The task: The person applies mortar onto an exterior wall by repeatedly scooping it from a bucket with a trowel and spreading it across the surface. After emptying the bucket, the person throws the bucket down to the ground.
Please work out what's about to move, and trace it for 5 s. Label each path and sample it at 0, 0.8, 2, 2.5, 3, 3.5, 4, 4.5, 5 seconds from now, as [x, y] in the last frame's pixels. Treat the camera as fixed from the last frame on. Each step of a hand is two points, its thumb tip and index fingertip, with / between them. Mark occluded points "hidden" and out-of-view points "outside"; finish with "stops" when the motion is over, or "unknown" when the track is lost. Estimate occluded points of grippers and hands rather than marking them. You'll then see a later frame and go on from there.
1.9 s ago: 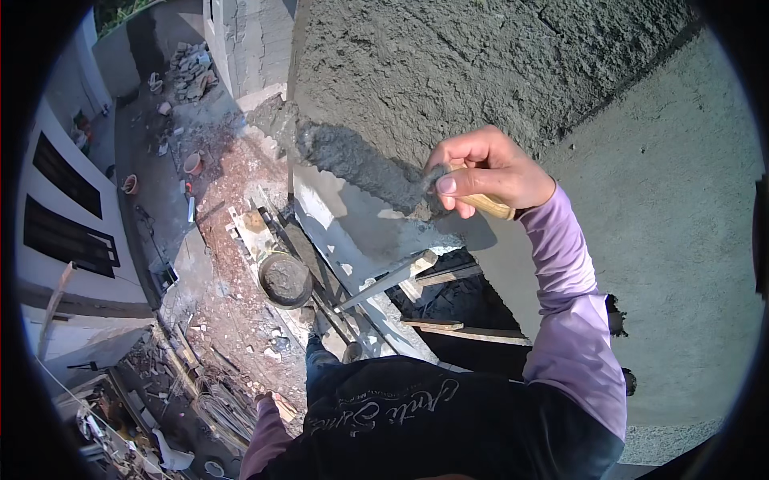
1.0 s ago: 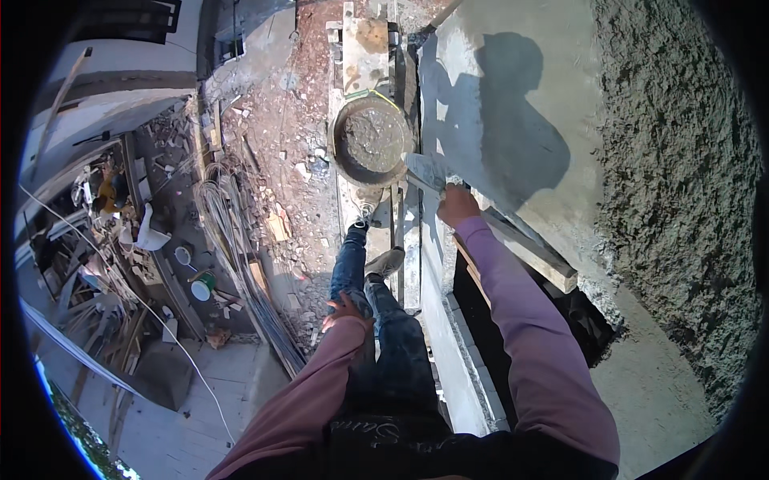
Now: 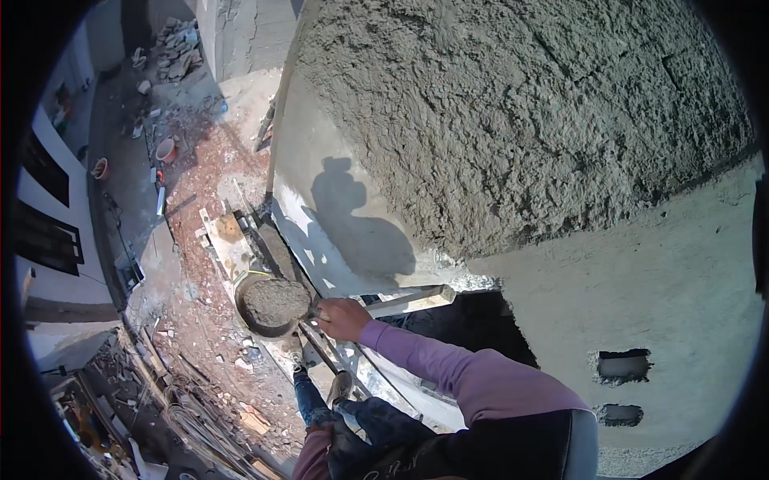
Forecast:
steel trowel with wooden handle: [292, 307] [607, 106] [286, 290] [278, 316] [361, 319] [667, 359] [699, 263] [656, 247] [721, 236]
left hand: [334, 419]/[307, 415] [270, 405]/[267, 407] [360, 420]/[325, 417] [355, 427]/[320, 422] [301, 418]/[283, 418] [250, 371]/[236, 366] [238, 420]/[235, 421] [268, 313]/[260, 293] [243, 414]/[234, 406]
right hand: [320, 312]/[325, 301] [627, 125]/[620, 141] [300, 297]/[299, 292] [292, 326]/[292, 320] [385, 337]/[385, 321] [699, 363]/[688, 362] [710, 279]/[703, 293] [668, 264]/[664, 273] [723, 268]/[730, 269]

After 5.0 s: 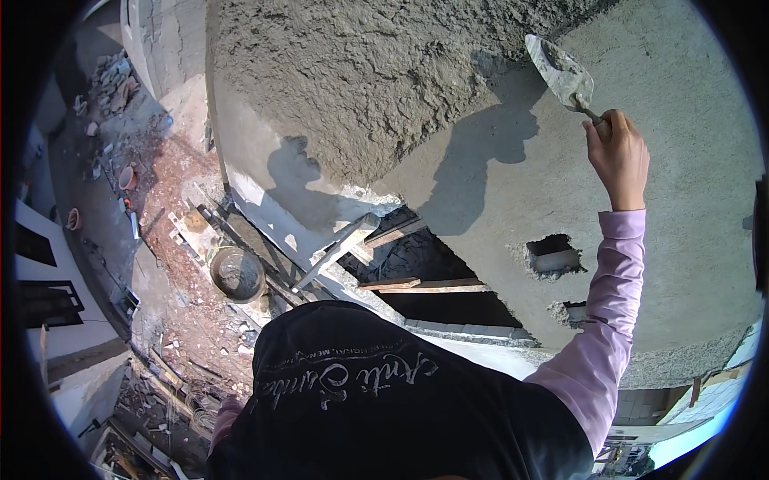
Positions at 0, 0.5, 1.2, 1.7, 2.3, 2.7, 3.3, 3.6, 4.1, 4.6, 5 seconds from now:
steel trowel with wooden handle: [573, 90] [435, 65] [434, 151] [504, 101] [369, 158] [291, 273] [248, 273] [256, 278] [249, 278] [251, 203] [331, 82]
left hand: [238, 380]/[230, 376] [213, 328]/[206, 319] [204, 312]/[197, 305] [231, 355]/[224, 351] [260, 347]/[254, 343] [312, 353]/[287, 352] [328, 362]/[302, 366] [329, 361]/[301, 364] [322, 348]/[296, 351] [271, 352]/[254, 355] [210, 357]/[201, 360]
right hand: [590, 120]/[605, 120] [452, 79]/[446, 93] [440, 177]/[448, 174] [508, 132]/[523, 134] [380, 166]/[377, 179] [299, 277]/[305, 274] [263, 281]/[262, 277] [256, 295]/[257, 290] [261, 284]/[265, 277] [282, 214]/[289, 202] [385, 71]/[373, 95]

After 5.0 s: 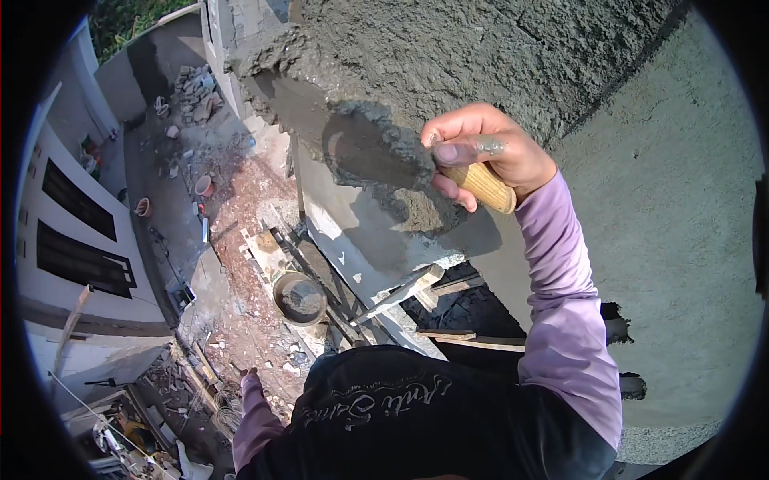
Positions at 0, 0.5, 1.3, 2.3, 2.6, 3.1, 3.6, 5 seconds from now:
steel trowel with wooden handle: [390, 154] [488, 272] [296, 290] [307, 304] [304, 294] [245, 183] [492, 119] [316, 289]
left hand: [255, 360]/[245, 360] [258, 414]/[252, 414] [369, 390]/[341, 392] [368, 388]/[340, 390] [355, 376]/[330, 377] [295, 394]/[283, 394] [280, 400]/[266, 403] [376, 387]/[347, 389]
right hand: [436, 147]/[427, 167] [498, 265]/[496, 275] [303, 297]/[305, 297] [317, 313]/[318, 308] [320, 300]/[323, 293] [281, 180]/[294, 181] [506, 130]/[500, 144] [319, 306]/[320, 304]

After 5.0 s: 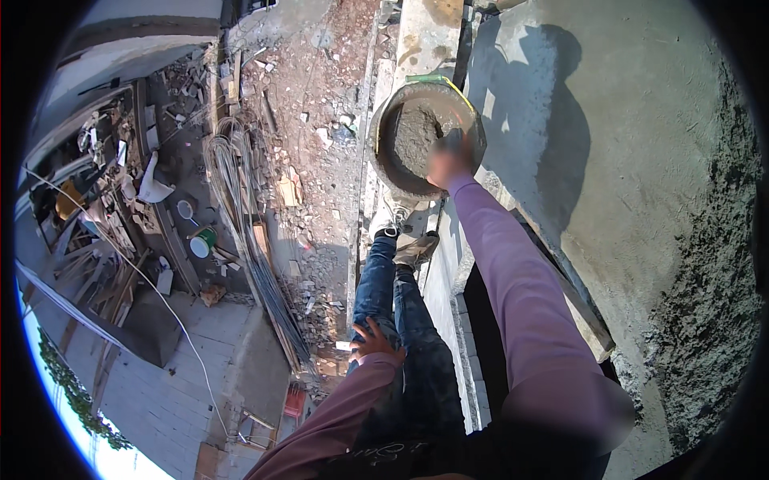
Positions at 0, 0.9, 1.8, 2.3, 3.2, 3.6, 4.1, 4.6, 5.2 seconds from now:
steel trowel with wooden handle: [449, 139] [542, 294] hidden [472, 394] [452, 397] [524, 389] outside [550, 431] [583, 396]
mortar bucket with yellow-green handle: [427, 138] [427, 138] [427, 138] [435, 143] [401, 157] [473, 343] outside [498, 456] [520, 354]
left hand: [402, 349]/[365, 317] [392, 301]/[361, 267] [271, 262]/[260, 230] [395, 139]/[404, 112] [415, 189]/[410, 160] [506, 374]/[484, 353] unknown
right hand: [431, 168]/[433, 162] [556, 338]/[566, 318] unknown

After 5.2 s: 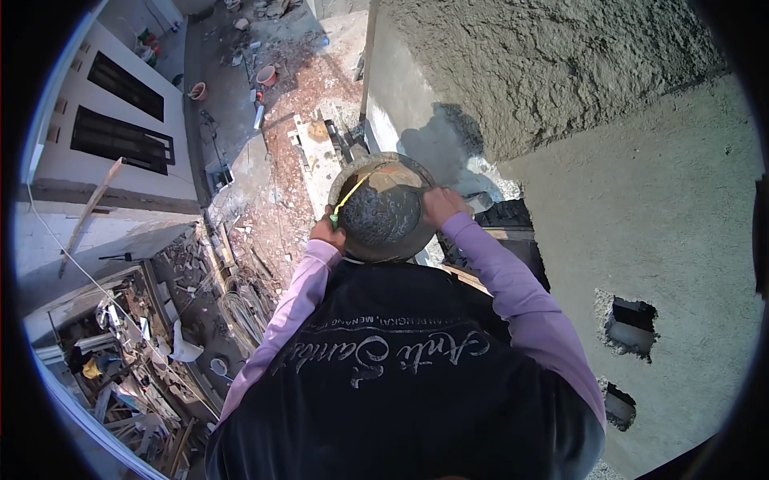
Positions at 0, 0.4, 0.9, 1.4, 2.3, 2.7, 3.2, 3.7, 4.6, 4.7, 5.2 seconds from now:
steel trowel with wooden handle: [415, 190] [381, 196] [397, 207] [408, 185] [388, 189] [401, 188] [404, 202] [374, 225] [385, 229] [387, 220] [377, 108]
mortar bucket with yellow-green handle: [383, 208] [378, 213] [377, 211] [375, 208] [376, 207] [380, 209] [383, 208] [376, 204] [377, 201] [374, 200] [353, 203]
left hand: [337, 226]/[325, 204] [332, 234]/[331, 230] [337, 234]/[327, 213] [339, 228]/[325, 205] [332, 227]/[331, 211] [334, 231]/[328, 205] [342, 229]/[332, 206] [336, 226]/[326, 204] [332, 219]/[329, 207] [328, 220]/[329, 209] [312, 229]/[314, 222]
right hand: [428, 209]/[434, 205] [397, 221]/[398, 211] [407, 222]/[411, 217] [428, 200]/[427, 192] [397, 222]/[400, 211] [409, 213]/[410, 202] [408, 217]/[414, 210] [398, 238]/[401, 231] [402, 243]/[407, 236] [404, 240]/[412, 232] [437, 126]/[445, 110]

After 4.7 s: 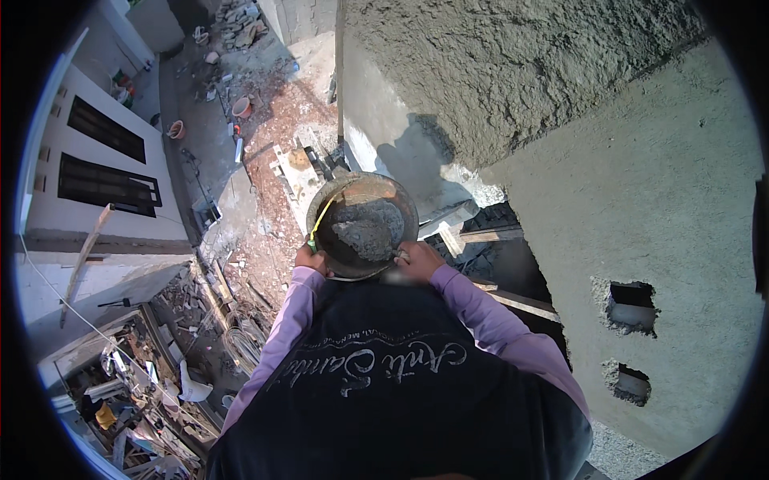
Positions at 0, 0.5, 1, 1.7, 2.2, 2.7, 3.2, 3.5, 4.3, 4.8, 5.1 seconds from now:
steel trowel with wooden handle: [377, 244] [356, 144] [589, 61] [416, 244] [376, 258] [421, 201] [590, 36] [628, 75] [400, 232] [379, 243] [403, 180]
mortar bucket with yellow-green handle: [362, 226] [342, 231] [336, 244] [379, 243] [366, 240] [354, 235] [362, 234] [362, 236] [371, 244] [359, 227] [352, 229]
left hand: [321, 251]/[319, 240] [305, 262]/[307, 255] [302, 273]/[298, 262] [344, 270]/[327, 245] [331, 269]/[315, 249] [319, 261]/[315, 246] [326, 270]/[315, 251] [330, 270]/[316, 249] [339, 272]/[328, 253] [324, 258]/[309, 242] [313, 258]/[301, 243]
right hand: [397, 260]/[403, 251] [414, 154]/[420, 136] [602, 79]/[592, 90] [427, 251]/[428, 240] [393, 273]/[397, 267] [459, 229]/[468, 211] [631, 47]/[632, 66] [655, 85]/[661, 107] [413, 260]/[414, 257] [402, 259]/[405, 247] [458, 201]/[459, 178]

